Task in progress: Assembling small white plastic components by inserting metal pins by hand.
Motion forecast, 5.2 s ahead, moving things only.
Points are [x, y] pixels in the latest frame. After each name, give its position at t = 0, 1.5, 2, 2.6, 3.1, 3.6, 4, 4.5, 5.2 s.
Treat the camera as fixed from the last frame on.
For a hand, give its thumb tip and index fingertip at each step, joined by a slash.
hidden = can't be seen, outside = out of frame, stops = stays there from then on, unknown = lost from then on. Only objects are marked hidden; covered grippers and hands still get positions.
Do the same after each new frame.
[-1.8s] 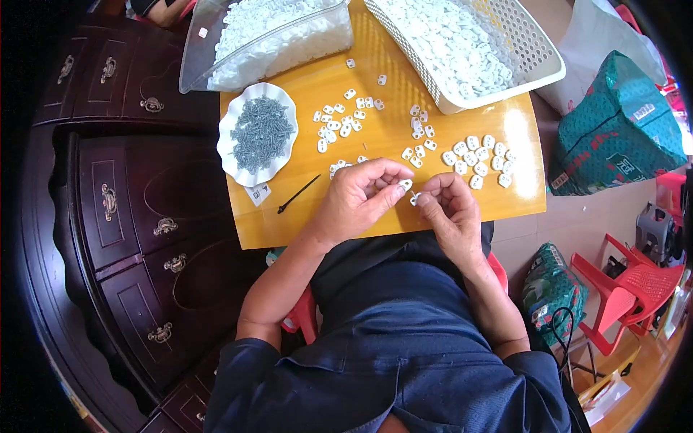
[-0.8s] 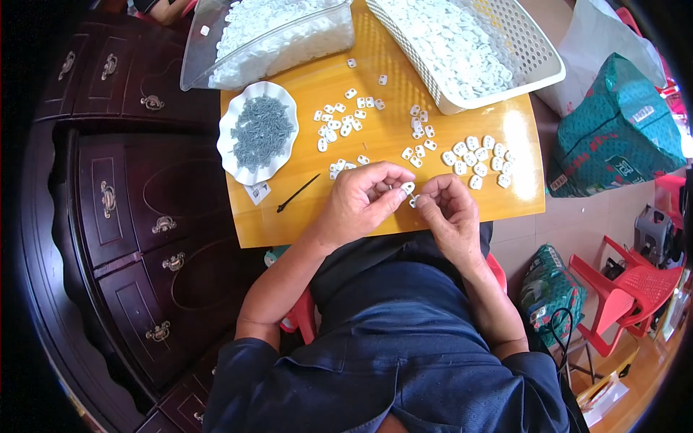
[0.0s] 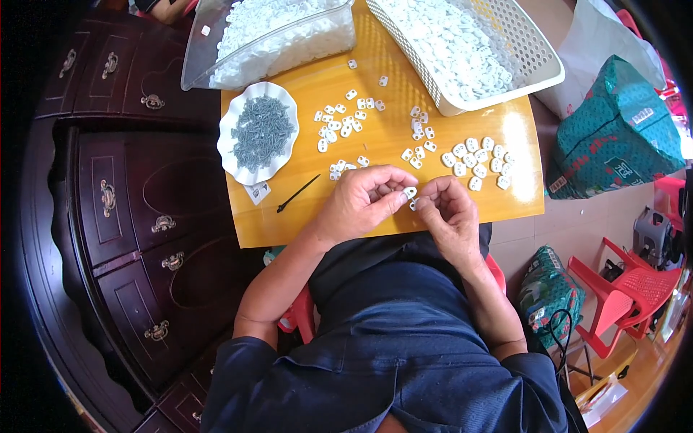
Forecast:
white plastic two-hole cover piece: [409, 193] [416, 194] [414, 201] [417, 203] [419, 203] [417, 204] [416, 205] [461, 198] hidden
white plastic base piece with pins: [414, 205] [417, 200] [415, 204] [416, 206] [418, 205] [417, 206] [416, 208] [461, 199] hidden
left hand: [404, 194]/[412, 184] [418, 209]/[426, 183] [416, 211]/[426, 190] [415, 212]/[418, 189] [414, 213]/[416, 194] [418, 214]/[417, 196] [420, 213]/[420, 197] [413, 224]/[416, 204] [357, 169]/[354, 163]
right hand: [419, 200]/[423, 196] [426, 197]/[431, 187] [426, 196]/[419, 202] [425, 198]/[422, 205] [425, 200]/[422, 207] [427, 202]/[425, 207] [429, 202]/[427, 208] [471, 196]/[468, 202] [473, 181]/[479, 183]

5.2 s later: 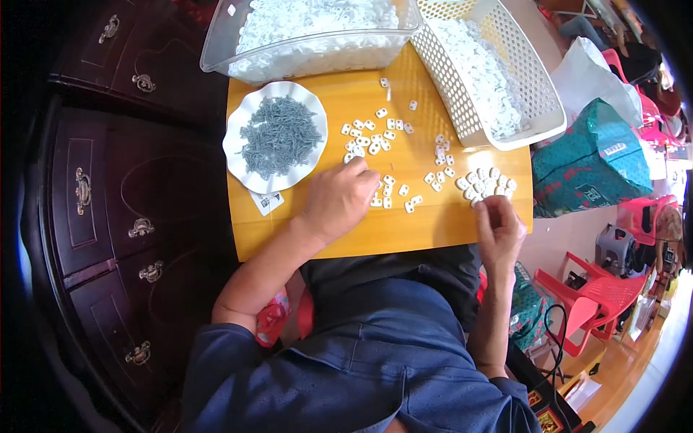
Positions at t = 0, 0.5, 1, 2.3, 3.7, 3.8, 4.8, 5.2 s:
small white plastic two-hole piece: hidden hidden hidden [428, 201] [424, 226] [422, 226] [431, 202] [428, 202]
left hand: [375, 186]/[373, 180] [378, 182]/[372, 183] [376, 179]/[368, 177] [368, 184]/[362, 186] [422, 218]/[424, 211] [421, 217]/[423, 211] [424, 202]/[422, 202] [421, 199]/[418, 198]
right hand: [480, 205]/[484, 207] [393, 149]/[389, 142] [394, 178]/[399, 174] [433, 200]/[433, 198] [427, 208]/[418, 213] [427, 209]/[418, 213] [438, 201]/[429, 202] [432, 204]/[426, 201]

